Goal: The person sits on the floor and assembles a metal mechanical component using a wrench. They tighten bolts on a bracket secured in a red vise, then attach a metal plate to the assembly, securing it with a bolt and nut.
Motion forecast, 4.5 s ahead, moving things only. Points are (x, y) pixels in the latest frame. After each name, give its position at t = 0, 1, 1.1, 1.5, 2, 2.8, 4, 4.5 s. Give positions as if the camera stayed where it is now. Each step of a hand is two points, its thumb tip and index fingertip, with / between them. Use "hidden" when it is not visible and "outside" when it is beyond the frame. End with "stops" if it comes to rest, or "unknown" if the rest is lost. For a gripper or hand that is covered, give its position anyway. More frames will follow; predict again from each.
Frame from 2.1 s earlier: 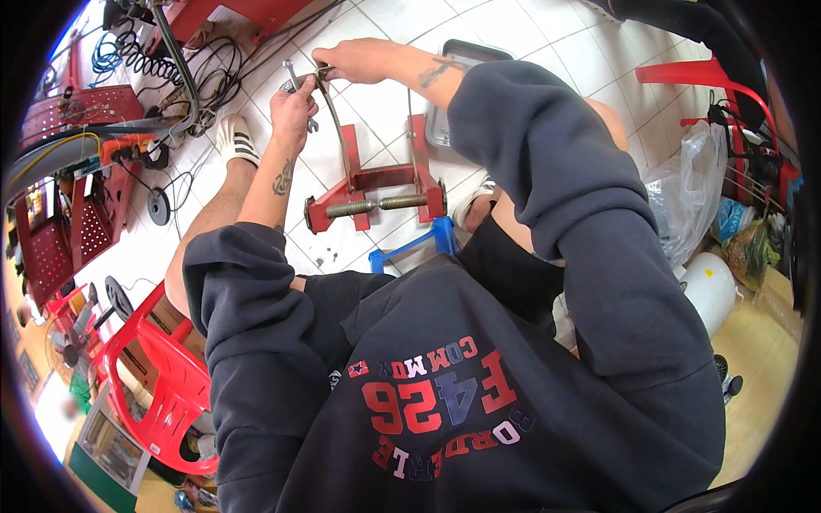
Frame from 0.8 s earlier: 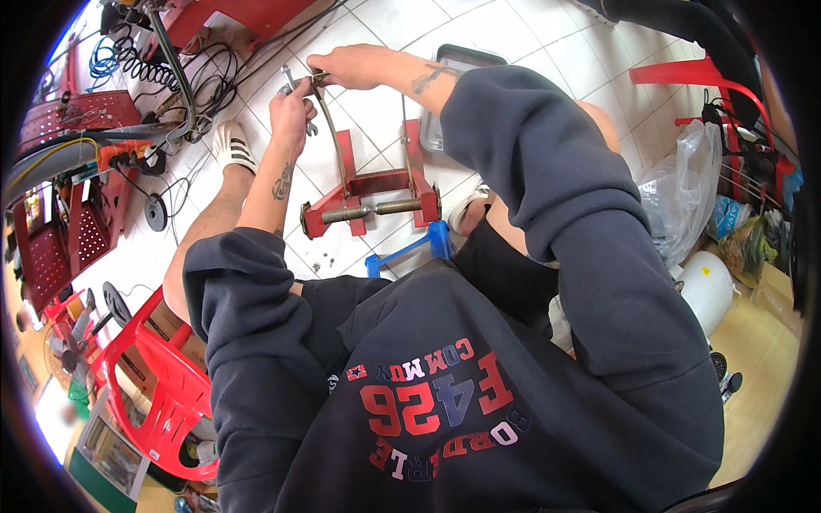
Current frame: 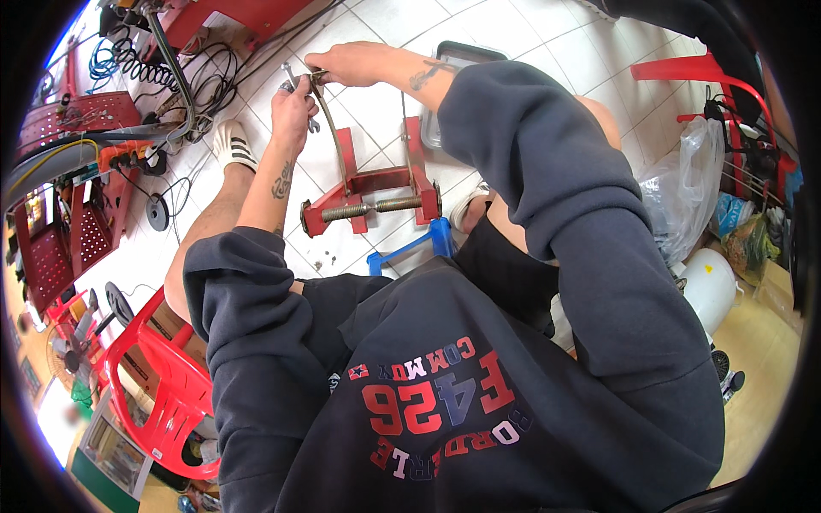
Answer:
silver combination wrench: (299, 95) (302, 91) (300, 93) (302, 102) (306, 106) hidden (395, 135) (428, 123)
left hand: (301, 70)/(309, 87) (301, 69)/(307, 84) (303, 69)/(308, 85) (305, 65)/(311, 93) (306, 86)/(314, 93) (379, 154)/(367, 146) (418, 137)/(407, 137) (445, 136)/(439, 130)

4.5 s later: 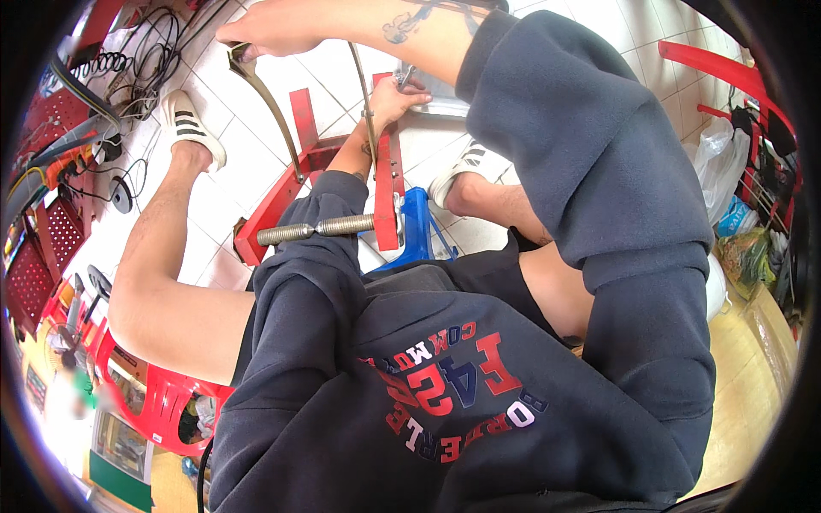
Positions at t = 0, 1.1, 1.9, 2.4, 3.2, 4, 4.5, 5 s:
silver combination wrench: (405, 80) (178, 186) (264, 144) (274, 152) (268, 100) (271, 53) (254, 63) (165, 95)
metal bracket with two screw knobs: hidden hidden hidden hidden (526, 105) (404, 172) (376, 160) (325, 124)
small metal bolt: hidden (269, 31) (442, 87) hidden hidden hidden hidden hidden
left hand: (425, 96)/(419, 88) (195, 205)/(195, 206) (273, 168)/(258, 144) (284, 176)/(263, 167) (260, 125)/(278, 73) (331, 114)/(333, 64) (314, 118)/(305, 60) (252, 109)/(226, 61)
right hand: (243, 59)/(241, 44) (273, 26)/(268, 25) (444, 96)/(445, 84) (431, 99)/(438, 78) (489, 41)/(456, 28) (346, 91)/(387, 49) (339, 91)/(335, 67) (399, 46)/(391, 30)

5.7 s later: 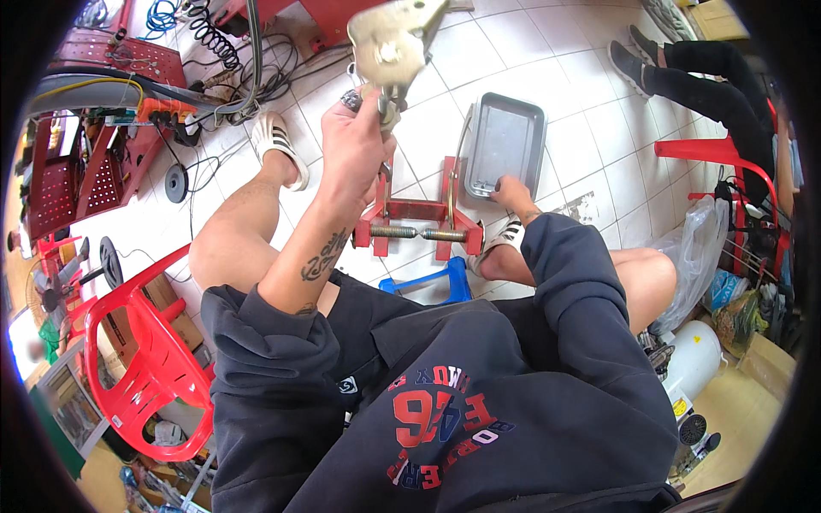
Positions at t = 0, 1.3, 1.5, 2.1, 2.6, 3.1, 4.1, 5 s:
silver combination wrench: hidden (453, 124) (448, 123) (432, 103) (416, 84) (430, 79) (412, 88) (443, 124)
metal bracket with two screw knobs: (391, 54) (504, 141) (497, 147) (506, 163) (518, 145) (484, 128) (488, 162) (532, 133)
left hand: (385, 86)/(401, 101) (471, 142)/(468, 160) (463, 140)/(461, 158) (460, 168)/(469, 178) (452, 110)/(457, 109) (478, 149)/(470, 123) (474, 156)/(462, 103) (481, 153)/(471, 152)
right hand: (493, 192)/(501, 187) (561, 130)/(506, 124) (551, 139)/(498, 139) (489, 208)/(487, 163) (549, 127)/(504, 116) (488, 139)/(472, 128) (500, 133)/(476, 149) (605, 83)/(549, 62)

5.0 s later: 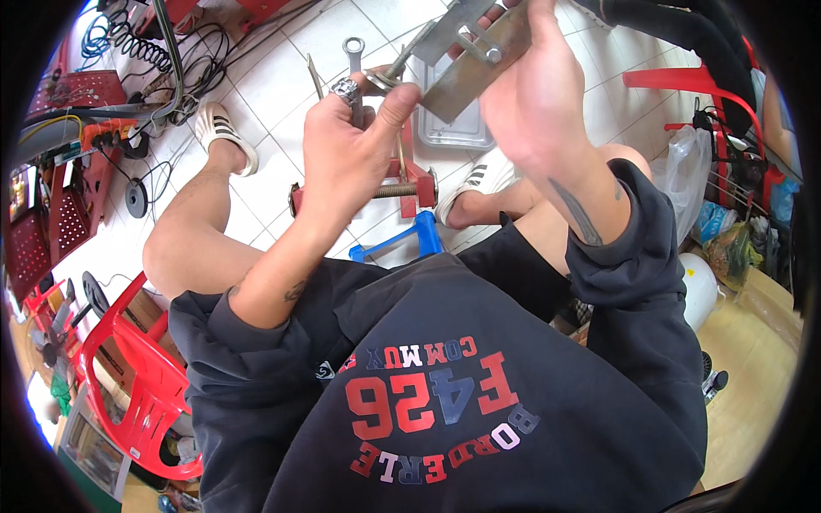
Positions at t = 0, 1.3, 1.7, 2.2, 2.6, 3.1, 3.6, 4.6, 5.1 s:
silver combination wrench: (355, 67) (267, 41) (285, 39) (294, 77) (294, 37) (309, 53) (321, 76) (373, 113) (334, 63)
metal bracket with two screw knobs: (462, 54) (454, 118) (470, 134) (473, 93) (461, 97) (475, 73) (469, 63) (517, 33) (482, 45)
left hand: (403, 88)/(397, 92) (293, 103)/(329, 78) (304, 79)/(340, 83) (271, 19)/(339, 32) (333, 32)/(350, 37) (313, 31)/(350, 59) (314, 24)/(365, 51) (377, 88)/(377, 91) (385, 52)/(376, 26)
right hand: outside (404, 154)/(405, 136) (405, 172)/(411, 159) (416, 109)/(433, 95) (414, 116)/(428, 98) (440, 87)/(444, 73) (445, 69)/(438, 64) (499, 22)/(492, 22) (473, 37)/(462, 33)

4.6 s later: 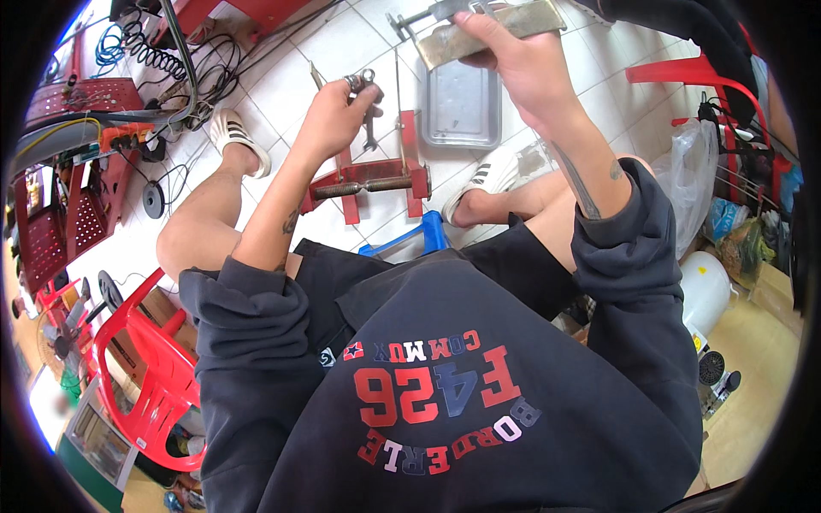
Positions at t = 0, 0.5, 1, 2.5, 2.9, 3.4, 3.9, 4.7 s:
silver combination wrench: (369, 113) (324, 67) (309, 66) (292, 65) (316, 69) (311, 63) (286, 62) (300, 63)
metal bracket with two screw knobs: (485, 26) (450, 40) (431, 46) (434, 38) (443, 22) (432, 39) (430, 53) (438, 36)
left hand: (372, 90)/(373, 93) (366, 55)/(358, 33) (328, 35)/(332, 35) (319, 45)/(330, 35) (348, 54)/(357, 53) (347, 47)/(343, 56) (323, 38)/(316, 58) (323, 43)/(325, 22)
right hand: (466, 17)/(461, 18) (439, 34)/(433, 32) (409, 53)/(404, 49) (410, 47)/(405, 42) (422, 25)/(414, 22) (405, 50)/(401, 50) (407, 63)/(403, 61) (419, 39)/(411, 35)

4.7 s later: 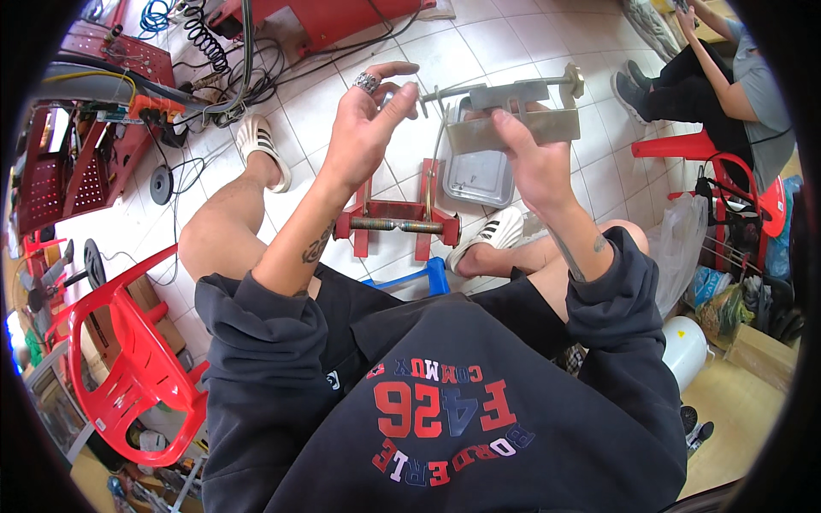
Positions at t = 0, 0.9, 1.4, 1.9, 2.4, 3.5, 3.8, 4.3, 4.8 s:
silver combination wrench: (385, 100) (389, 102) (371, 95) (366, 94) (362, 91) (371, 95) (379, 102) stops
left hand: (415, 90)/(413, 68) (437, 110)/(418, 79) (419, 84)/(404, 70) (423, 88)/(400, 66) (426, 93)/(399, 64) (402, 77)/(407, 82) (423, 96)/(417, 87) (423, 101)/(420, 99) (405, 87)/(417, 98)
right hand: (497, 112)/(487, 105) (500, 111)/(489, 101) (495, 120)/(486, 113) (490, 119)/(482, 112) (496, 112)/(486, 103) (493, 117)/(484, 108) (510, 101)/(504, 91) (501, 103)/(495, 105) (490, 116)/(482, 116)

